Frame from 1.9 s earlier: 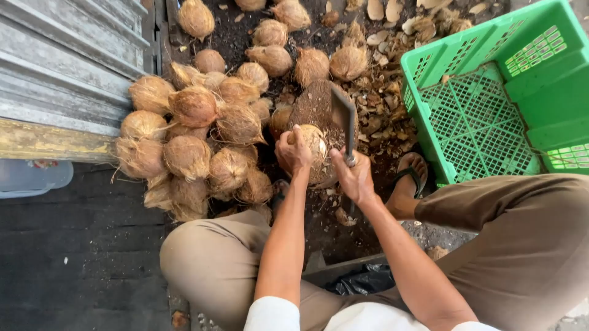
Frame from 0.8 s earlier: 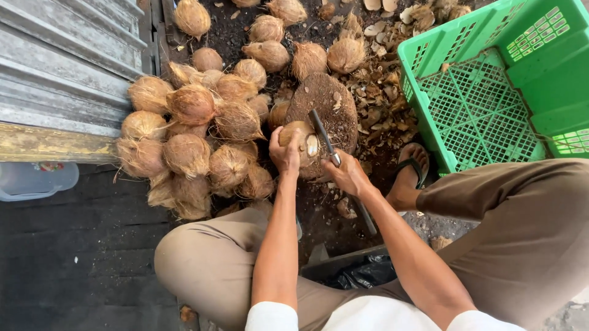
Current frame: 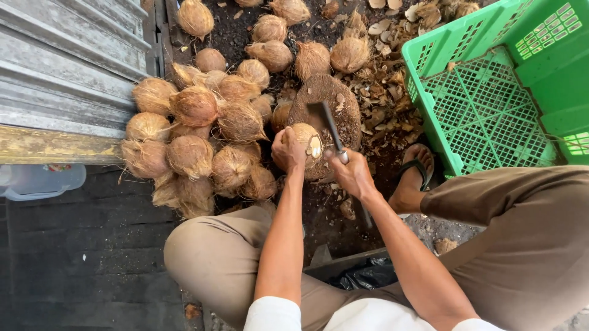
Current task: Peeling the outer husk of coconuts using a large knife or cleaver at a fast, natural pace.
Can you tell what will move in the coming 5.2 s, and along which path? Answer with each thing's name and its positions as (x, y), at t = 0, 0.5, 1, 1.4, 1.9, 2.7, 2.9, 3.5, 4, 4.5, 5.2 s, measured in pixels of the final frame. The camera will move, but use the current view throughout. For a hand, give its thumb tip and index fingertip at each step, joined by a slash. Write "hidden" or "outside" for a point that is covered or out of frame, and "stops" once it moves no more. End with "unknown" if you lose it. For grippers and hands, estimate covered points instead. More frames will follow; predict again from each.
large metal cleaver: (332, 131) (343, 119) (331, 136) (327, 144) (330, 140) (346, 130) (337, 126) (332, 146) (339, 124) (347, 119) (341, 120)
left hand: (289, 128)/(290, 129) (291, 129)/(290, 131) (292, 127)/(292, 131) (291, 128)/(290, 131) (299, 131)/(286, 126) (293, 129)/(289, 130) (293, 130)/(288, 131) (313, 137)/(290, 128) (296, 130)/(286, 134) stops
right hand: (323, 156)/(333, 172) (328, 143)/(334, 165) (325, 153)/(332, 169) (328, 165)/(338, 177) (328, 163)/(337, 176) (329, 151)/(333, 168) (327, 152)/(335, 171) (330, 166)/(342, 173) (333, 145)/(346, 162) (336, 143)/(340, 161) (332, 146)/(343, 166)

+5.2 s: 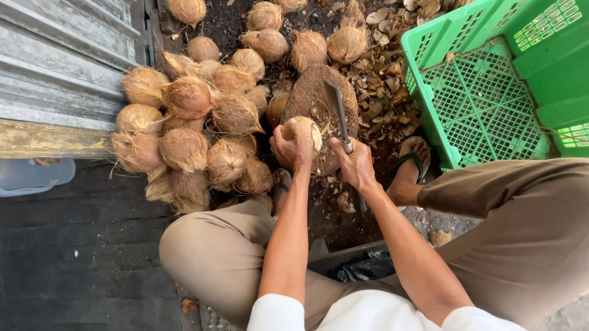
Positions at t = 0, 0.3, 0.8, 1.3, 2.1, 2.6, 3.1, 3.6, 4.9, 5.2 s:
large metal cleaver: (341, 119) (337, 144) (336, 133) (323, 141) (329, 149) (354, 107) (353, 112) (335, 142) stops
right hand: (331, 145)/(342, 165) (332, 161)/(344, 177) (326, 153)/(333, 172) (320, 161)/(330, 178) (322, 168)/(333, 186) (347, 134)/(351, 152) (336, 136)/(338, 155) (329, 160)/(339, 173) (329, 164)/(339, 180) (328, 168)/(338, 181)

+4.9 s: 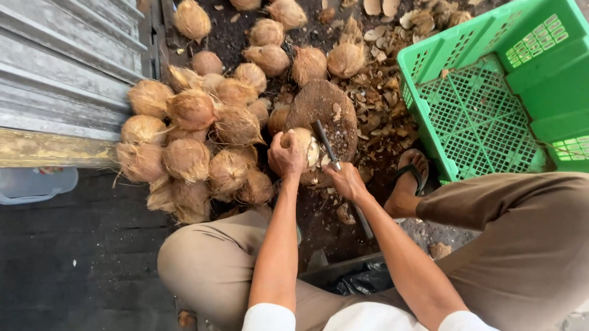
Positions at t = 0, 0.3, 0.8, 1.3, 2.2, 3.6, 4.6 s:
large metal cleaver: (327, 147) (324, 147) (325, 135) (337, 129) (334, 132) (322, 144) (335, 129)
right hand: (322, 166)/(332, 182) (321, 170)/(332, 183) (321, 157)/(331, 173) (329, 150)/(336, 170) (327, 152)/(337, 171) (321, 163)/(327, 180) (322, 151)/(332, 170)

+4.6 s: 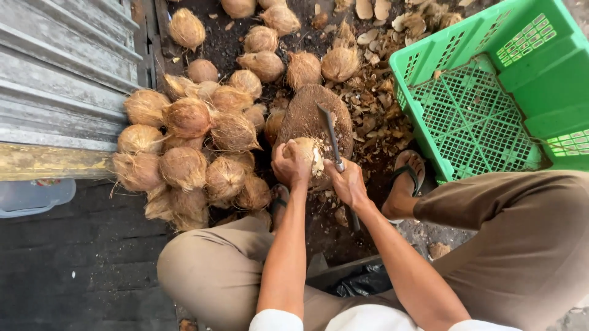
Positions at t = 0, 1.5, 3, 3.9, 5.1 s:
large metal cleaver: (333, 141) (329, 159) (351, 127) (345, 135) (338, 153)
left hand: (291, 142)/(288, 145) (298, 145)/(286, 148) (297, 140)/(293, 142) (307, 137)/(291, 142) (302, 142)/(285, 140)
right hand: (320, 162)/(331, 181) (325, 177)/(333, 191) (336, 151)/(341, 173) (336, 158)/(346, 170) (337, 175)/(340, 181)

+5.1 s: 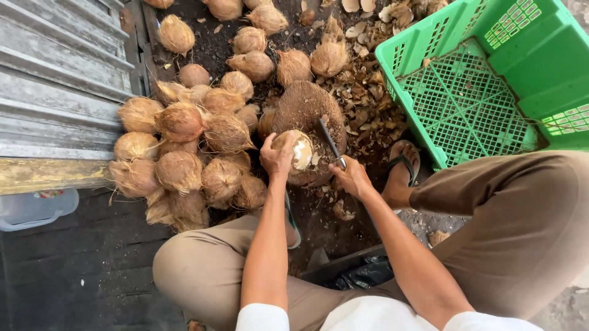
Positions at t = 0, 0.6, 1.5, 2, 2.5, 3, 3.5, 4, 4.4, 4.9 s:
large metal cleaver: (331, 144) (329, 125) (332, 126) (323, 147) (317, 145) (327, 141) (326, 146) (326, 149) (331, 132) (340, 115)
right hand: (331, 166)/(335, 172) (322, 149)/(331, 165) (323, 149)/(330, 166) (319, 165)/(327, 179) (318, 163)/(328, 176) (323, 161)/(333, 176) (324, 168)/(333, 182) (325, 171)/(334, 176) (329, 155)/(338, 168) (330, 141)/(337, 163)

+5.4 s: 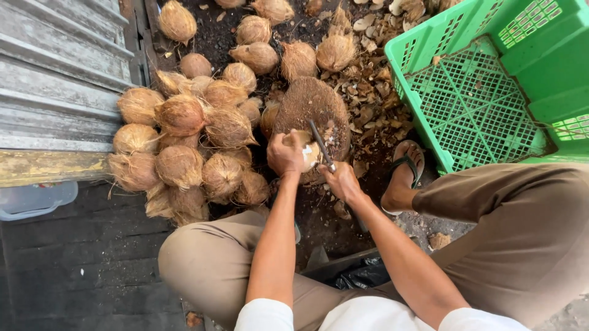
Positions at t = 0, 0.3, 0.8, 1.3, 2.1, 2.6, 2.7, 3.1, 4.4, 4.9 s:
large metal cleaver: (322, 147) (341, 134) (336, 141) (329, 129) (326, 135) (318, 143) (318, 139) (325, 138) (341, 119) (353, 113)
left hand: (295, 133)/(289, 137) (298, 134)/(290, 136) (288, 131)/(271, 130) (291, 135)/(282, 134) (294, 136)/(281, 134) (293, 134)/(278, 140) (293, 136)/(279, 142) (288, 135)/(279, 141) (286, 127)/(286, 138) (286, 127)/(288, 132)
right hand: (321, 167)/(328, 180) (324, 153)/(331, 173) (332, 163)/(340, 181) (320, 153)/(331, 170) (317, 162)/(327, 174) (316, 165)/(323, 179) (314, 161)/(323, 176) (322, 163)/(328, 174) (332, 144)/(342, 160) (334, 138)/(338, 158)

